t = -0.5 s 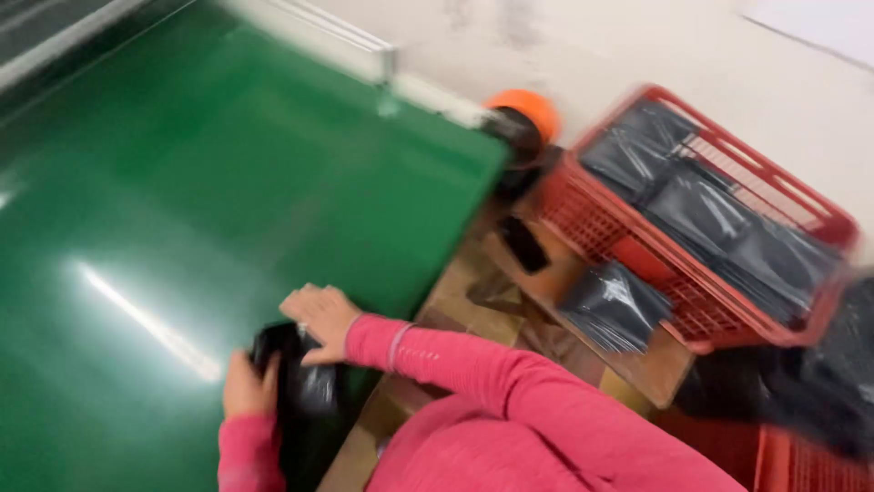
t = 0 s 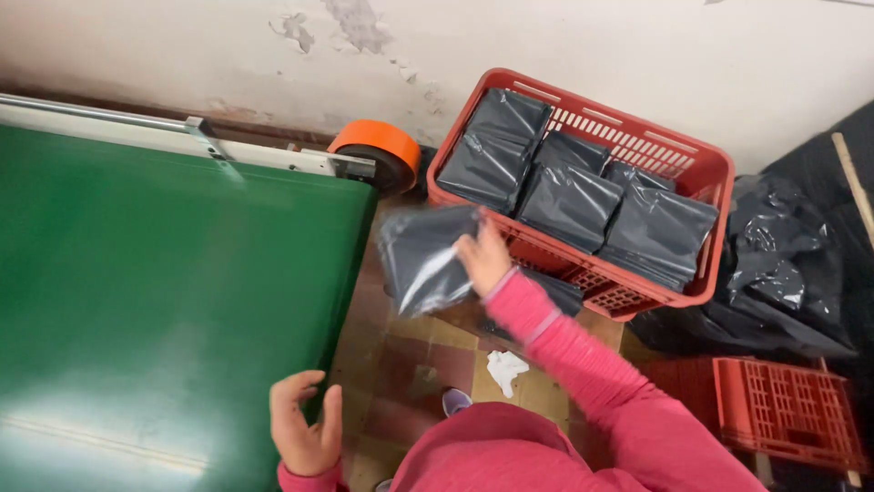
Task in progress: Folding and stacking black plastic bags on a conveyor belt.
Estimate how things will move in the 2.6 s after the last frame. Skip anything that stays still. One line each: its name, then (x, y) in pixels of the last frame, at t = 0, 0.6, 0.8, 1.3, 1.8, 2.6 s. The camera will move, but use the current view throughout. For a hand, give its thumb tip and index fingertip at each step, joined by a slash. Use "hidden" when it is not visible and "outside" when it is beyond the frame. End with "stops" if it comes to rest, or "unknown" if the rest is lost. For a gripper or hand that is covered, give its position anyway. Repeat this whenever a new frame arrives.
small folded black plastic bag: (429, 257) (510, 139) (525, 139) hidden hidden hidden
left hand: (334, 386)/(315, 375) (376, 418)/(368, 424) (362, 427)/(359, 444) outside outside outside
right hand: (456, 242)/(463, 230) (526, 155)/(527, 155) (515, 151)/(510, 139) outside outside outside

